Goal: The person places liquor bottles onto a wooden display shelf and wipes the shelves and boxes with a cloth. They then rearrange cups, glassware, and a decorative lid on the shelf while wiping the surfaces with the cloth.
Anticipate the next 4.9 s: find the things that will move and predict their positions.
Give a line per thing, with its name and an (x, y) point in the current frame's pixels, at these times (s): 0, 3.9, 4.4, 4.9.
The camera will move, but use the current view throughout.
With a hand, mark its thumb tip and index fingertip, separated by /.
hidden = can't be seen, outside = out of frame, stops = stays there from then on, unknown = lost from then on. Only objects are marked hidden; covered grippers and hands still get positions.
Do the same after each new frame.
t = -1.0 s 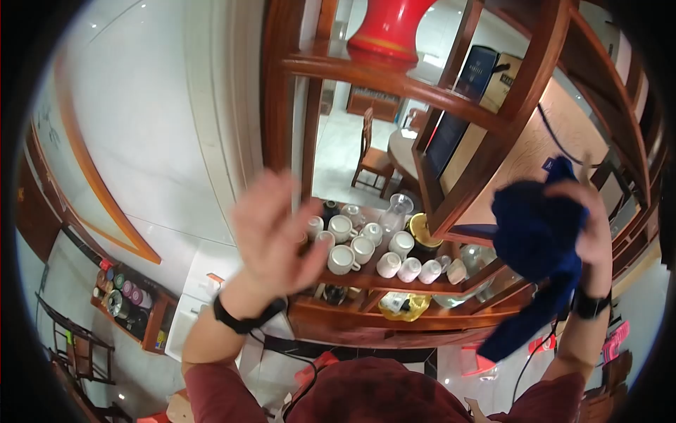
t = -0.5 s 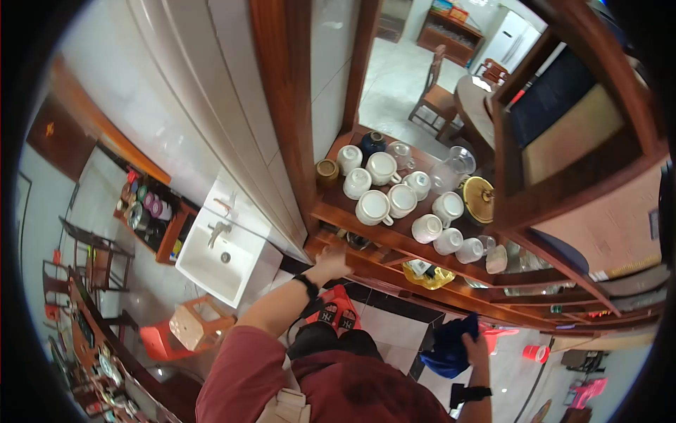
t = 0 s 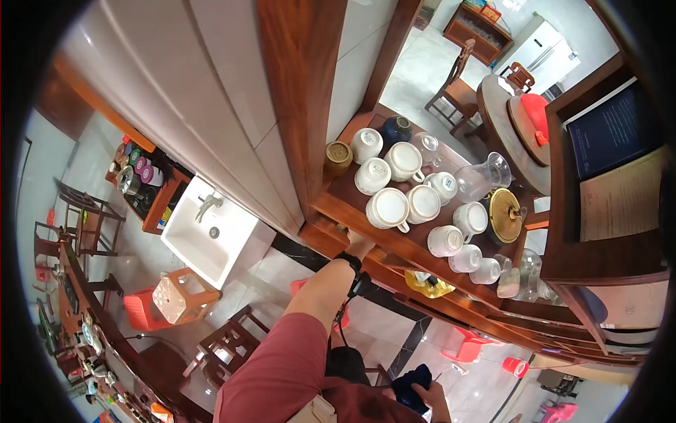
blue cleaning cloth: (412, 388) hidden (408, 385) (408, 406)
right hand: (412, 383)/(417, 382) (415, 343)/(429, 337) (408, 385)/(415, 380) (409, 407)/(418, 400)

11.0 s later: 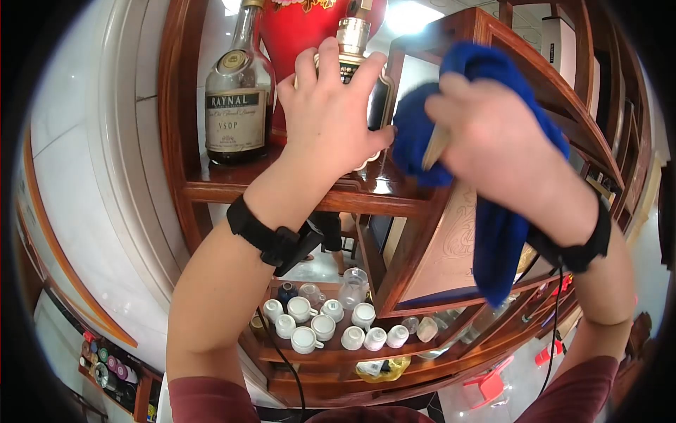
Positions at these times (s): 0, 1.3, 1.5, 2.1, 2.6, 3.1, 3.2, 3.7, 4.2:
blue cleaning cloth: (486, 148) (391, 337) (371, 387) (339, 386) (343, 386) (163, 241) (156, 253) (250, 342) (240, 242)
green and gold flat liquor bottle: (349, 106) (338, 126) stops
left hand: (378, 123)/(381, 57) (345, 380)/(317, 333) (366, 398)/(357, 352) (339, 379)/(344, 373) (327, 383)/(331, 370) (120, 388)/(80, 310) (101, 368)/(63, 291) (180, 260)/(128, 220) (193, 269)/(131, 224)
right hand: (456, 143)/(459, 138) (401, 344)/(392, 337) (386, 385)/(369, 361) (396, 386)/(392, 365) (350, 373)/(338, 358) (173, 281)/(171, 215) (166, 296)/(160, 242) (251, 340)/(253, 315) (235, 250)/(244, 234)

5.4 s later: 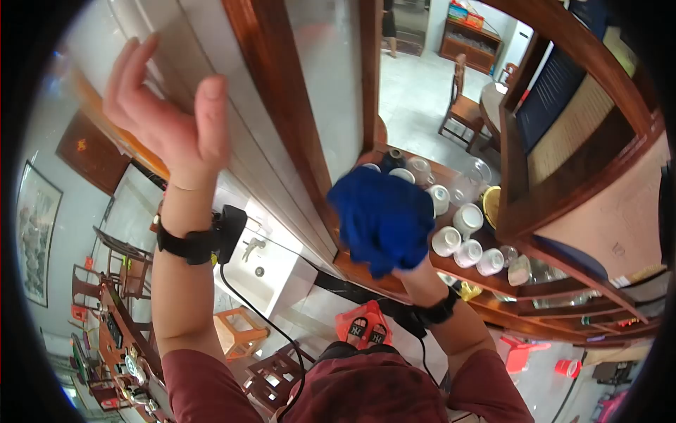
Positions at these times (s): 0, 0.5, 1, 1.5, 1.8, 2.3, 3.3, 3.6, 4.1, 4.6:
blue cleaning cloth: (382, 220) (467, 353) (458, 394) (456, 404) (452, 402) (441, 403) (448, 400) (441, 394) (493, 350) (515, 265)
beige stone-like ornament: (519, 271) (519, 271) (519, 271) (520, 275) (528, 276) (506, 321) hidden hidden hidden hidden
left hand: (214, 72)/(147, 34) (445, 305)/(467, 280) (508, 288)/(537, 258) (507, 280)/(530, 264) (516, 283)/(539, 262) (487, 329)/(522, 306) (444, 284)/(441, 271) (452, 291)/(446, 275) (508, 287)/(527, 270) (500, 266)/(514, 255)
right hand: (361, 221)/(351, 200) (472, 355)/(473, 334) (457, 398)/(463, 387) (459, 409)/(462, 397) (454, 407)/(457, 396) (444, 408)/(447, 399) (454, 406)/(452, 395) (444, 398)/(448, 390) (493, 355)/(501, 343) (509, 272)/(519, 262)

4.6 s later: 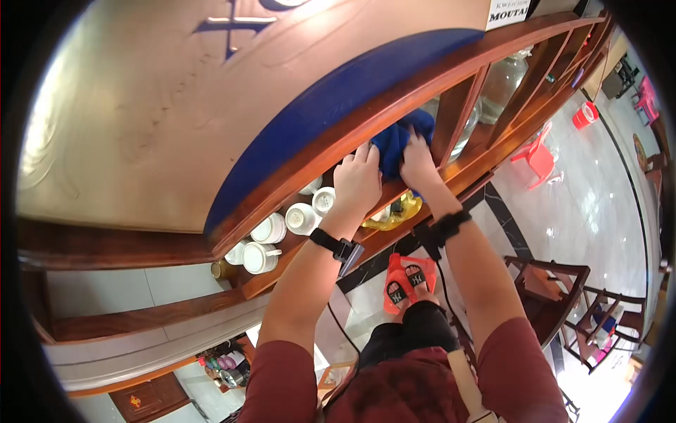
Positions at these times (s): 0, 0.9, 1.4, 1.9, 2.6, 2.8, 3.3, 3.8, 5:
blue cleaning cloth: (399, 141) (390, 150) (406, 151) (403, 145) (402, 150) (402, 149) (401, 149) (401, 151) (398, 163)
small clear glass: hidden hidden hidden (377, 192) (258, 275) (260, 273) (261, 269) (257, 269) (253, 274)
left hand: (375, 170)/(373, 144) (377, 169)/(369, 143) (369, 166)/(368, 158) (351, 235)/(348, 213) (253, 290)/(240, 276) (255, 287)/(242, 275) (259, 286)/(246, 267) (257, 284)/(239, 268) (257, 285)/(236, 270)
right hand: (402, 154)/(400, 134) (387, 136)/(394, 125) (400, 142)/(396, 123) (396, 148)/(400, 122) (394, 148)/(398, 121) (393, 148)/(399, 123) (392, 148)/(401, 121) (392, 149)/(401, 121) (388, 152)/(394, 125)

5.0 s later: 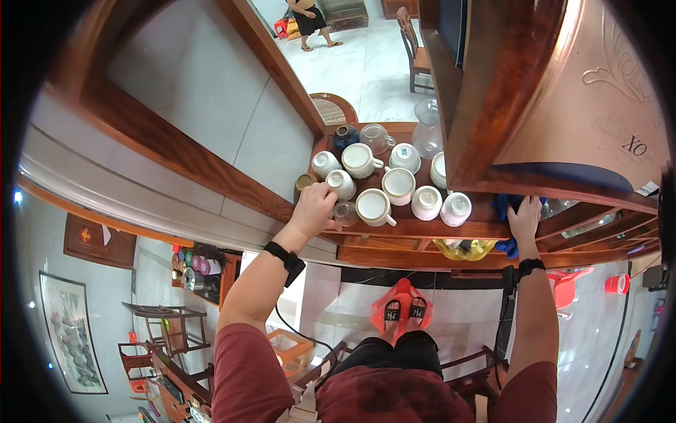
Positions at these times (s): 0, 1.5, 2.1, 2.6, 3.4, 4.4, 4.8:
left hand: (338, 225)/(334, 200) (478, 178)/(471, 153) (471, 181)/(463, 157) (479, 165)/(469, 146) (480, 155)/(469, 142) (482, 148)/(469, 142) (487, 143)/(479, 140)
right hand: (509, 203)/(525, 188) (520, 163)/(523, 153) (518, 152)/(520, 144) (506, 217)/(518, 206) (509, 183)/(519, 168) (528, 178)/(533, 172) (526, 177)/(531, 172)

